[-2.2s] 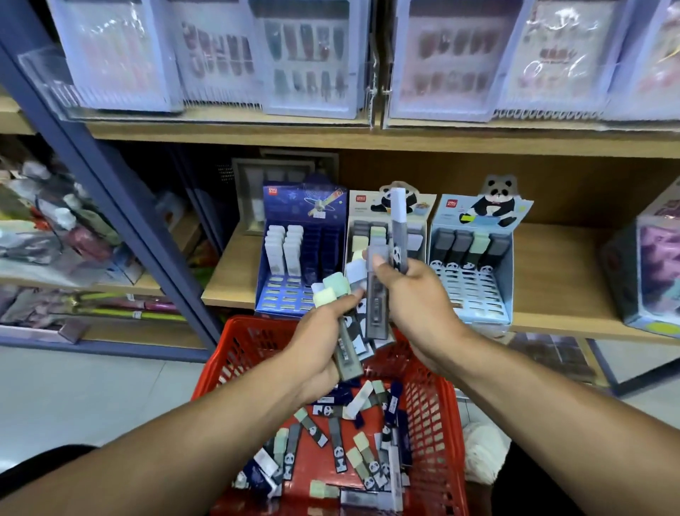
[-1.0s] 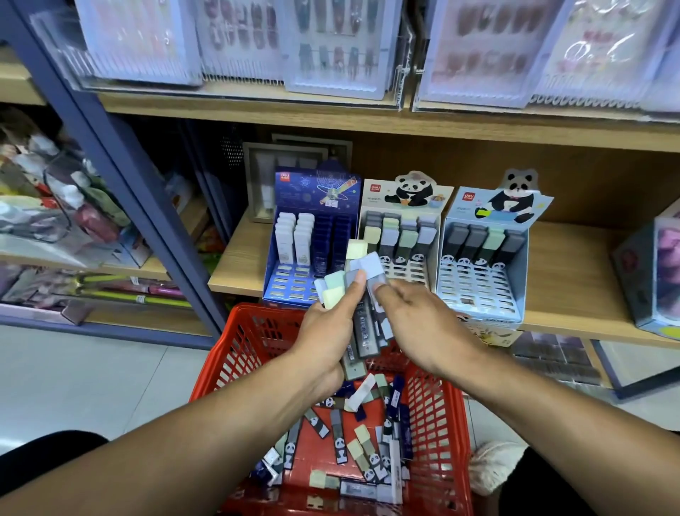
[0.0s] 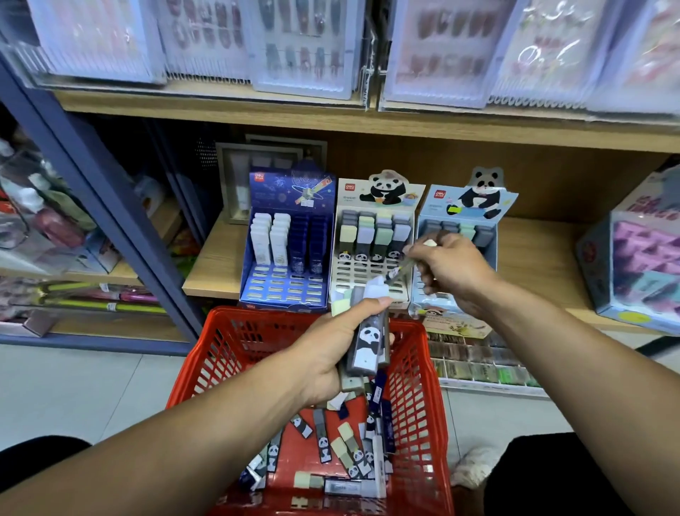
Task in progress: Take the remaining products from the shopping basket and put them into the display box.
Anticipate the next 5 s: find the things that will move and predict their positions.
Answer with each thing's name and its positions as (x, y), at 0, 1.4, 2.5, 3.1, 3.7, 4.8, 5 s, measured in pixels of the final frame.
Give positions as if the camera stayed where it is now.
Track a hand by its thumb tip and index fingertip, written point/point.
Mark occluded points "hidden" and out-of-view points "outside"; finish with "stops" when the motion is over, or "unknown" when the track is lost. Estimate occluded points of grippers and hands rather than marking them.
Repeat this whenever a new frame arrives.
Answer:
bunch of pastel-capped lead cases: (361, 330) (371, 326) (363, 324) (355, 315) (348, 313) stops
cream-capped panda lead case: (410, 261) (440, 252) (431, 243) stops
lavender-capped large-panda lead case: (370, 329) (379, 322) (372, 318) (368, 309) stops
left hand: (399, 305)/(393, 321) (401, 293)/(396, 309) (392, 291)/(393, 310) (385, 279)/(387, 297) (375, 285)/(370, 296) (370, 287)/(379, 295) (373, 289)/(377, 296)
right hand: (410, 251)/(412, 253) (454, 227)/(445, 224) (437, 234)/(431, 237) (371, 260)/(375, 283) (420, 232)/(417, 231) (431, 262)/(399, 220) (418, 261)/(397, 221)

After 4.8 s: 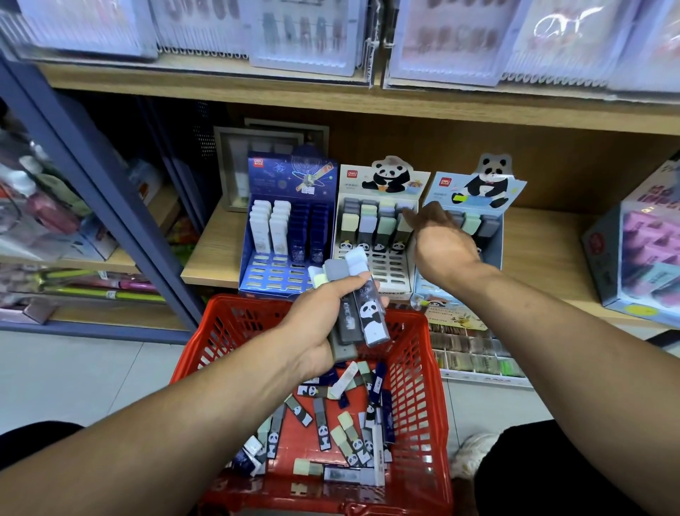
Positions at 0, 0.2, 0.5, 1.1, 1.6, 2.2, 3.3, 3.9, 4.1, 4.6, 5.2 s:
bunch of pastel-capped lead cases: (348, 302) (347, 301) (352, 306) (358, 318) (360, 317) (358, 318) (359, 315) (361, 329) (364, 324) (362, 311) (363, 311)
lavender-capped panda lead case: hidden hidden (371, 293) (464, 235) (454, 235) (449, 234) (454, 234) stops
lavender-capped large-panda lead case: (368, 298) (366, 298) (372, 311) (384, 318) (388, 316) (386, 316) (390, 314) (473, 238) stops
gray-capped panda lead case: (345, 301) (345, 303) (348, 304) (356, 312) (359, 313) (357, 313) (361, 311) (368, 321) (377, 314) (387, 301) (393, 303)
left hand: (372, 277)/(381, 285) (375, 279)/(379, 286) (382, 281)/(382, 288) (384, 307)/(388, 305) (386, 305)/(389, 303) (385, 304)/(389, 303) (393, 298)/(392, 301) (388, 303)/(397, 309) (381, 300)/(403, 311) (388, 288)/(399, 294) (398, 292)/(400, 293)
right hand: (435, 252)/(402, 208) (421, 251)/(400, 210) (357, 250)/(368, 275) (473, 228)/(469, 221) (465, 234)/(458, 232) (471, 250)/(462, 220) (376, 279)/(384, 288) (499, 235)/(480, 228) (490, 237)/(477, 232) (501, 244)/(496, 247) (394, 248)/(382, 264)

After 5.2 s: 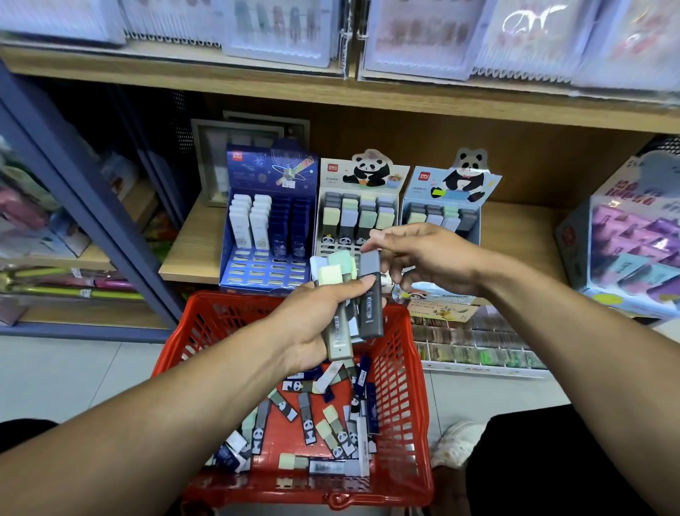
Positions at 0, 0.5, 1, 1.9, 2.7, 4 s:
bunch of pastel-capped lead cases: (343, 303) (344, 314) (359, 312) (352, 303) (335, 297) (339, 298)
gray-capped panda lead case: (371, 294) (379, 282) (469, 235) (463, 232) (466, 230) hidden
cream-capped olive lead case: (336, 312) (338, 317) (360, 313) (362, 301) (357, 282) (414, 228)
green-capped panda lead case: hidden hidden hidden (343, 299) (335, 286) (354, 285)
left hand: (377, 284)/(379, 285) (371, 276)/(384, 294) (373, 297)/(392, 304) (376, 279)/(384, 291) (359, 279)/(374, 292) (365, 277)/(372, 286)
right hand: (373, 241)/(362, 257) (383, 249)/(394, 262) (473, 228)/(472, 219) (484, 258)/(464, 213) (375, 275)/(357, 267) (442, 241)/(415, 204)

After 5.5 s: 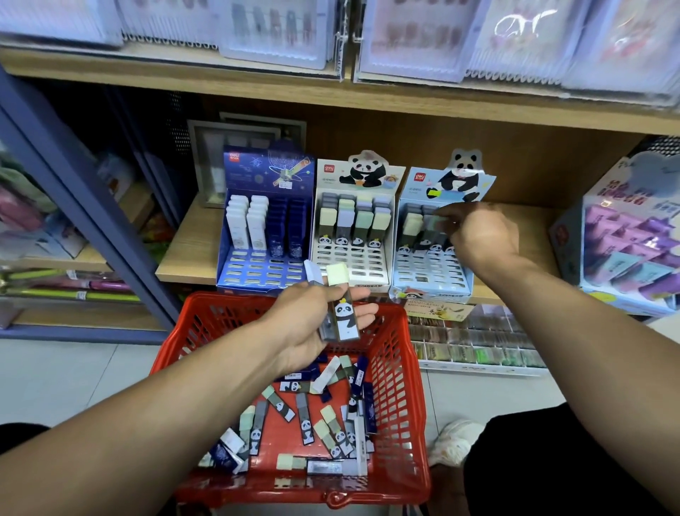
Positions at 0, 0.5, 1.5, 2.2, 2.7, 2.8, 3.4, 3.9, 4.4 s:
cream-capped large-panda lead case: (343, 302) (349, 298) (451, 234) (447, 235) stops
lavender-capped panda lead case: (318, 297) (322, 297) (334, 311) (340, 302) (352, 290) (353, 290) (355, 287) (443, 247) (464, 235)
left hand: (347, 288)/(355, 290) (355, 284)/(364, 287) (344, 294)/(357, 290) (349, 297)/(358, 281) (363, 289)/(379, 281) (364, 290)/(379, 281) (365, 263)/(366, 301) (352, 307)/(325, 274) (332, 318)/(304, 272)
right hand: (457, 230)/(450, 219) (454, 247)/(440, 224) (473, 228)/(459, 219) (464, 233)/(451, 229) (473, 249)/(455, 225) (472, 252)/(442, 212) (377, 283)/(361, 262) (449, 227)/(444, 217) (469, 236)/(465, 230)

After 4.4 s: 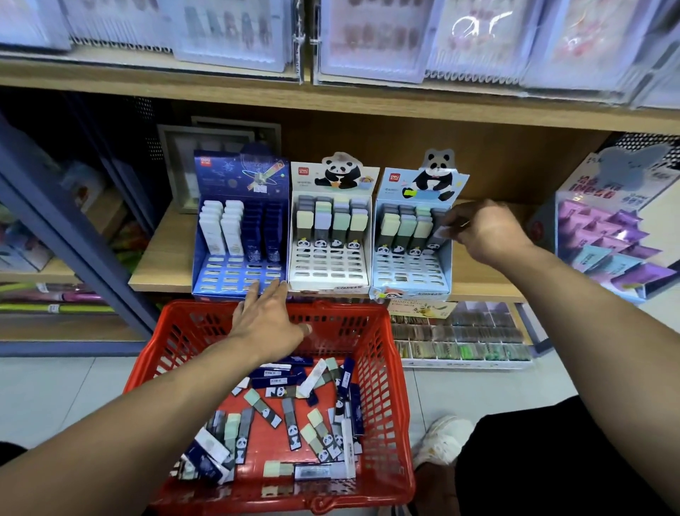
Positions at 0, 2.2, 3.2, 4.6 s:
bunch of panda and navy lead cases: hidden hidden (264, 446) (274, 435)
left hand: (311, 322)/(282, 276) (216, 457)/(206, 468) (263, 460)/(249, 418) (306, 409)/(301, 401)
right hand: (445, 235)/(441, 229) (324, 411)/(346, 374) (313, 413)/(322, 385) (307, 348)/(300, 357)

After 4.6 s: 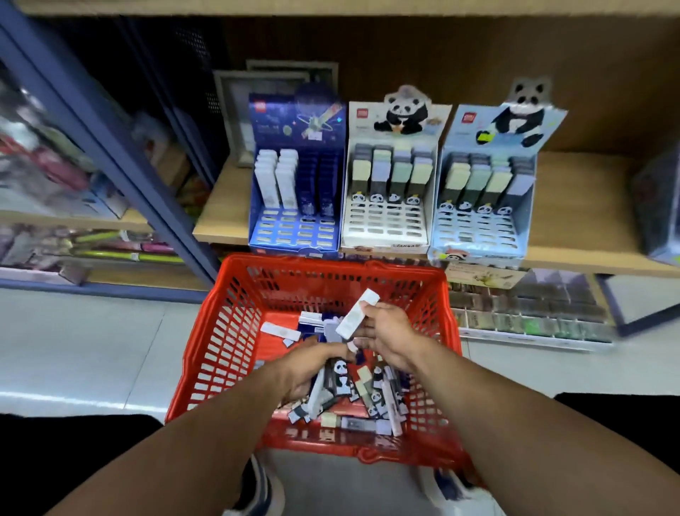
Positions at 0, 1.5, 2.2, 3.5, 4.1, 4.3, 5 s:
white lead case: (358, 314) (253, 162) (257, 169) (236, 151) stops
bunch of panda and navy lead cases: (324, 385) (248, 232) (244, 237) (236, 226) (251, 206) (250, 199) (251, 223)
white lead case: hidden (268, 265) (263, 272) (258, 258) (283, 239) (291, 227) (332, 190)
left hand: (356, 364)/(351, 357) (262, 221)/(260, 216) (256, 227)/(258, 222) (252, 209)/(255, 205) (267, 182)/(261, 174) (264, 172)/(259, 162) (273, 214)/(268, 206)
right hand: (359, 306)/(351, 314) (291, 174)/(288, 161) (283, 165)/(272, 153) (232, 206)/(251, 192) (267, 239)/(279, 226) (282, 234)/(277, 229) (322, 217)/(309, 194)

